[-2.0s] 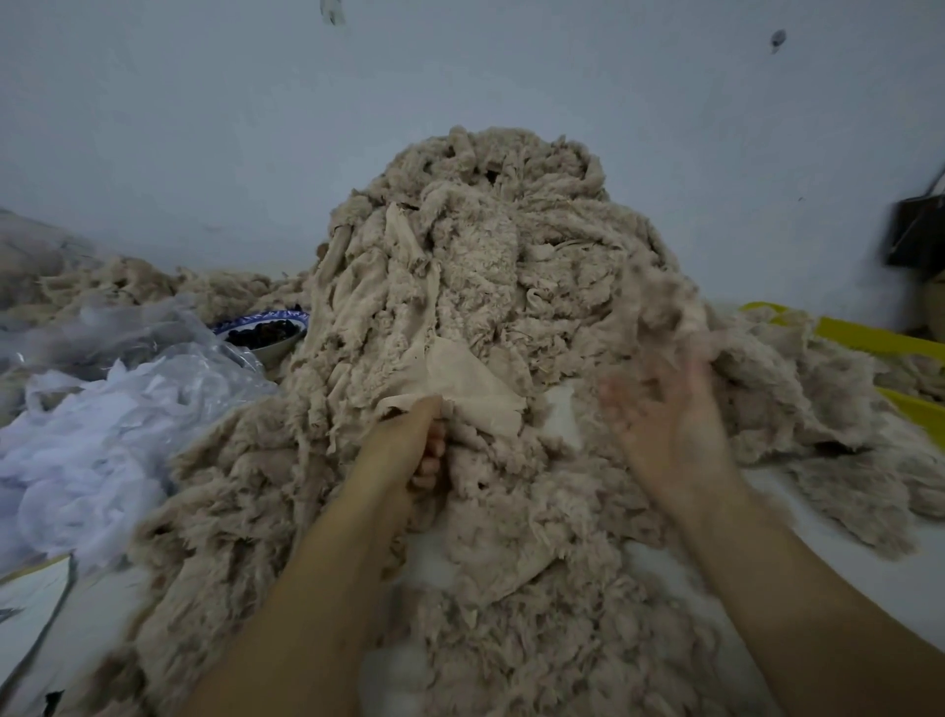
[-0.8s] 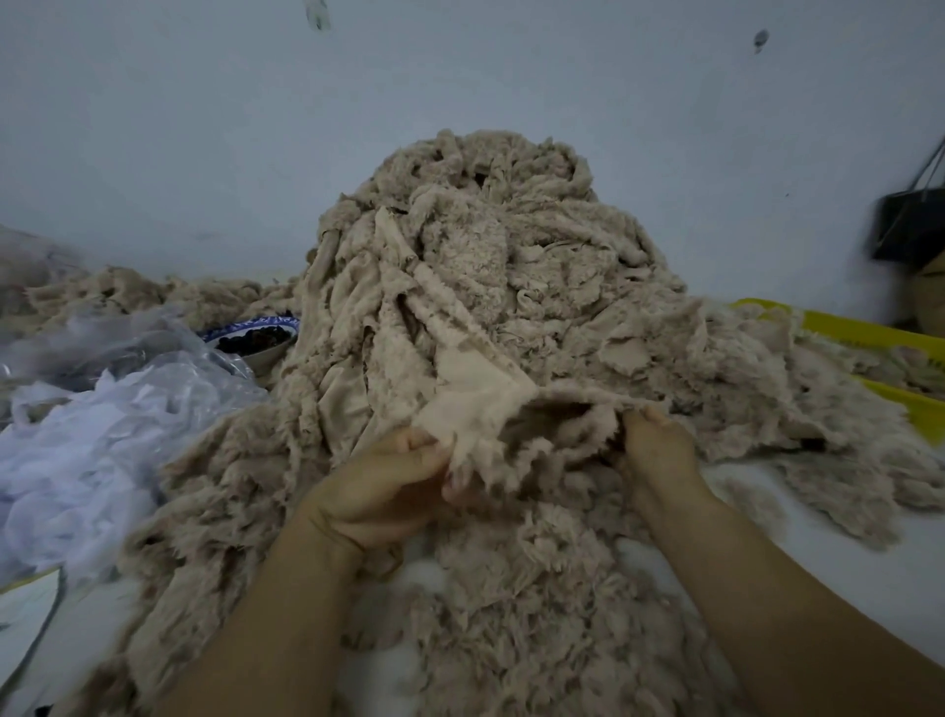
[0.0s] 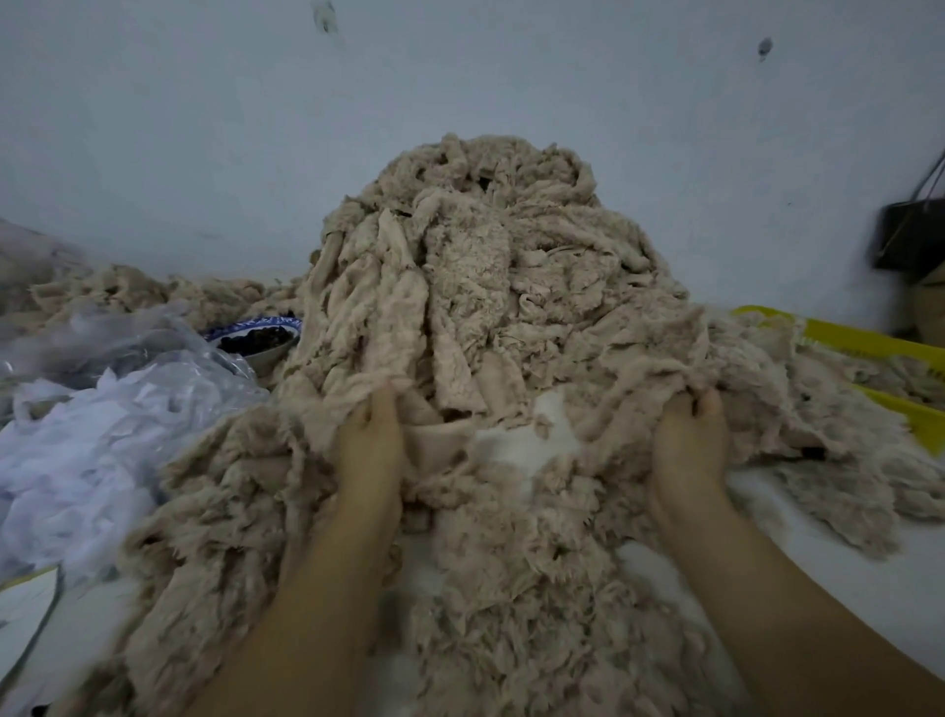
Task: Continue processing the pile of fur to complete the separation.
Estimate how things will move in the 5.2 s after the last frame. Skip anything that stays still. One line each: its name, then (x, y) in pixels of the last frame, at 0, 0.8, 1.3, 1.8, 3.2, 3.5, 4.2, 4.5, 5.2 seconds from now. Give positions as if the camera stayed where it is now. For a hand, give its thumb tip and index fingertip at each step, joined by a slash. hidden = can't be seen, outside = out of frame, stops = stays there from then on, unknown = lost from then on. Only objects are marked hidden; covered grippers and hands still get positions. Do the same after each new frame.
beige fur fabric piece: hidden (448, 407) (456, 408) (464, 420) (499, 421) (436, 417) (436, 417) (407, 415) (508, 487)
left hand: (380, 373)/(406, 389) (401, 369)/(437, 355) (395, 346)/(490, 363) (399, 362)/(467, 354) (467, 367)/(476, 384) (378, 374)/(413, 385) (375, 377)/(400, 389) (356, 374)/(389, 362) (509, 380)/(519, 392)
right hand: (677, 391)/(663, 372) (484, 439)/(479, 397) (519, 402)/(509, 405) (489, 443)/(499, 470) (537, 385)/(530, 439) (604, 348)/(582, 397) (486, 436)/(524, 481) (545, 377)/(554, 435) (496, 417)/(508, 428)

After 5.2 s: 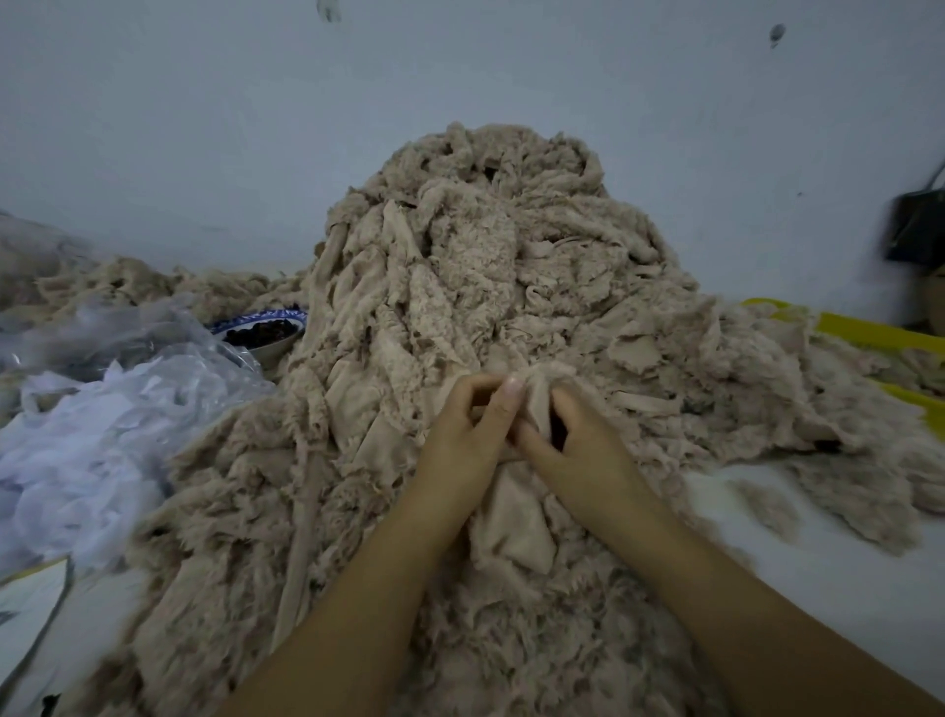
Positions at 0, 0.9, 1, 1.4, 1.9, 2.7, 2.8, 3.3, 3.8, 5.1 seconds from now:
beige fur fabric piece: (517, 480) (529, 518) (532, 520) (483, 522) (471, 523) (524, 452) (547, 425) (717, 358) stops
beige fur fabric piece: hidden hidden hidden hidden hidden hidden hidden (476, 382) (499, 394) (520, 411)
left hand: (517, 372)/(527, 384) (556, 397)/(554, 451) (563, 399)/(563, 455) (434, 355)/(464, 366) (377, 369)/(401, 371) (490, 387)/(511, 389) (434, 375)/(451, 375) (462, 381)/(460, 386) (457, 394)/(462, 421) (489, 450)/(492, 421)
right hand: (504, 409)/(517, 421) (583, 368)/(571, 403) (579, 374)/(565, 405) (526, 400)/(557, 434) (506, 400)/(508, 435) (519, 402)/(503, 406) (581, 361)/(563, 368) (535, 387)/(525, 378) (534, 382)/(578, 422) (572, 363)/(559, 368)

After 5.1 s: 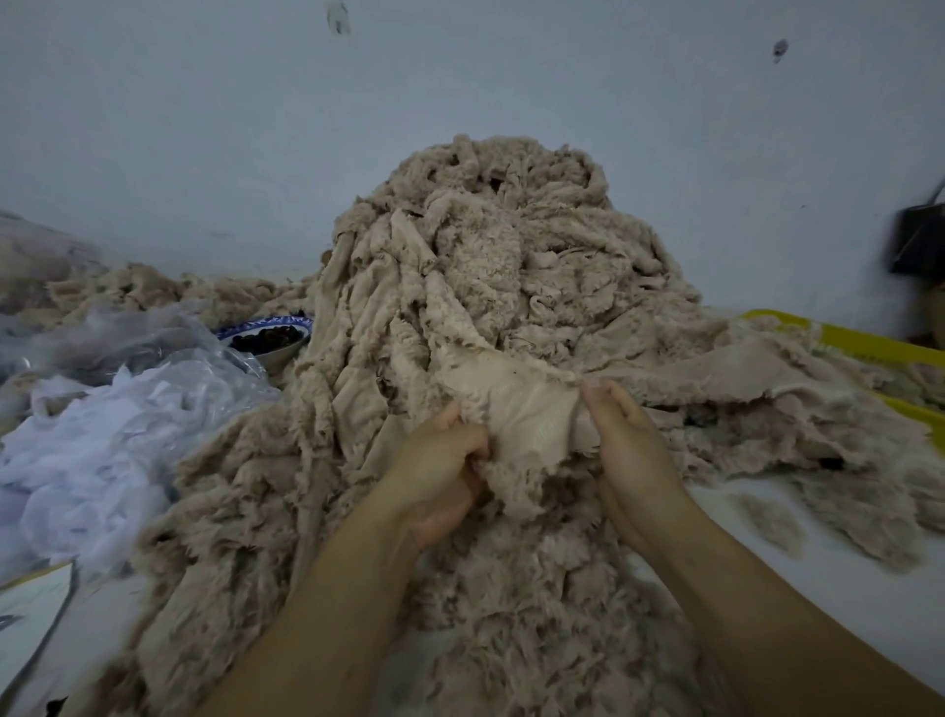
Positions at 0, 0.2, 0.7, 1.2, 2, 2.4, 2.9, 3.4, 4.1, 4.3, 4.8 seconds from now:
beige fur fabric piece: (524, 421) (526, 425) (535, 431) (524, 452) (542, 396) (503, 430) (435, 407) (550, 471) (524, 534) (532, 534) (535, 504)
left hand: (492, 459)/(497, 432) (483, 462)/(492, 441) (496, 403)/(530, 407) (558, 460)/(563, 442) (538, 432)/(537, 438) (490, 389)/(514, 401) (395, 366)/(429, 369) (593, 481)/(555, 497) (472, 393)/(499, 399) (507, 422)/(497, 455) (503, 429)/(488, 457)
right hand: (576, 374)/(563, 379) (586, 372)/(563, 377) (602, 370)/(566, 393) (524, 398)/(514, 418) (569, 380)/(562, 403) (525, 402)/(518, 460) (604, 360)/(616, 428) (533, 407)/(512, 427) (505, 446)/(516, 490) (518, 422)/(521, 402) (579, 421)/(563, 441)

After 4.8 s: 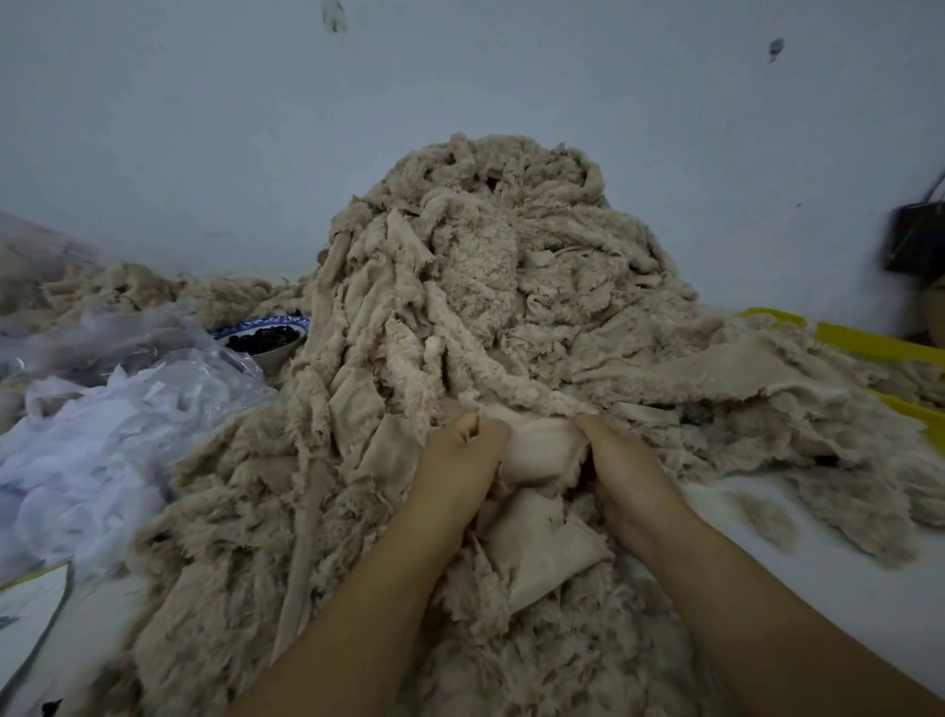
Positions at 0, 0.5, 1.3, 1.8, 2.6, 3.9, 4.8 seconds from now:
beige fur fabric piece: (532, 503) (547, 496) (523, 511) (533, 500) (568, 496) (532, 419) (709, 367)
left hand: (499, 427)/(484, 456) (537, 456)/(511, 481) (514, 406)/(529, 421) (402, 405)/(405, 390) (435, 356)/(476, 424) (552, 414)/(558, 410) (468, 435)/(464, 455)
right hand: (575, 419)/(559, 440) (594, 384)/(567, 401) (512, 412)/(497, 439) (552, 390)/(527, 410) (642, 359)/(606, 394) (570, 375)/(528, 376) (507, 459)/(508, 453)

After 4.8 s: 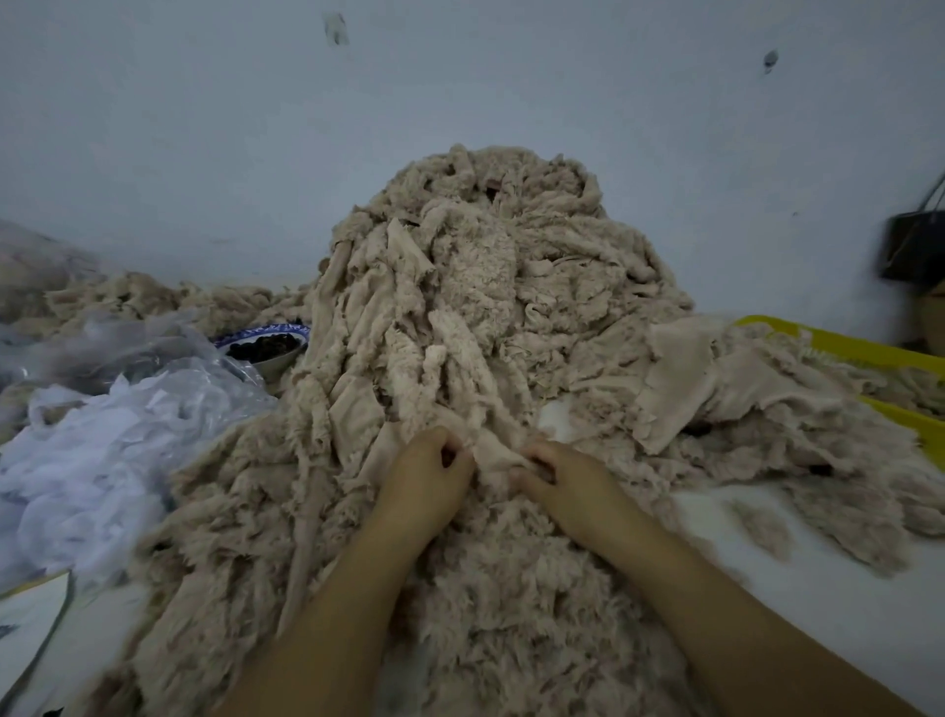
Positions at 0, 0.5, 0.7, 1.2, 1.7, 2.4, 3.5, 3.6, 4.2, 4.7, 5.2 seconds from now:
beige fur fabric piece: (495, 451) (487, 423) (496, 410) (517, 441) (506, 425) (499, 420) (505, 425) (519, 449) (495, 478) (480, 490) (523, 490)
left hand: (467, 444)/(463, 463) (458, 399)/(485, 397) (466, 398)/(496, 393) (493, 400)/(519, 408) (490, 395)/(517, 418) (468, 389)/(511, 396) (495, 411)/(519, 402) (513, 427)/(535, 420) (470, 393)/(496, 407) (458, 367)/(503, 413) (527, 428)/(534, 481)
right hand: (506, 468)/(507, 462) (539, 395)/(520, 418) (514, 411)/(497, 422) (558, 416)/(541, 401) (524, 411)/(546, 453) (534, 404)/(486, 423) (538, 401)/(504, 422) (548, 400)/(498, 419) (488, 453)/(529, 498) (532, 412)/(475, 456) (562, 404)/(553, 409)

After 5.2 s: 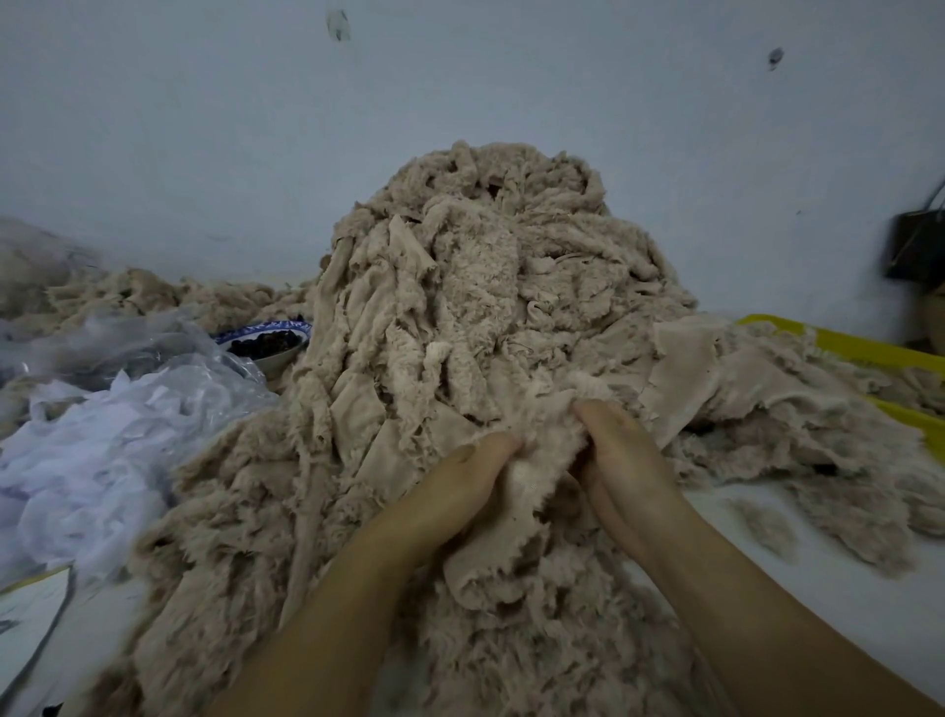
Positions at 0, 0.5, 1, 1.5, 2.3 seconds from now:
beige fur fabric piece: (524, 488) (506, 478) (495, 480) (547, 456) (756, 264)
left hand: (529, 425)/(536, 479) (492, 401)/(515, 403) (465, 387)/(481, 414) (508, 403)/(531, 397) (440, 405)/(467, 419)
right hand: (564, 401)/(555, 407) (535, 409)/(522, 435) (519, 412)/(494, 444) (556, 386)/(529, 402) (653, 352)/(601, 374)

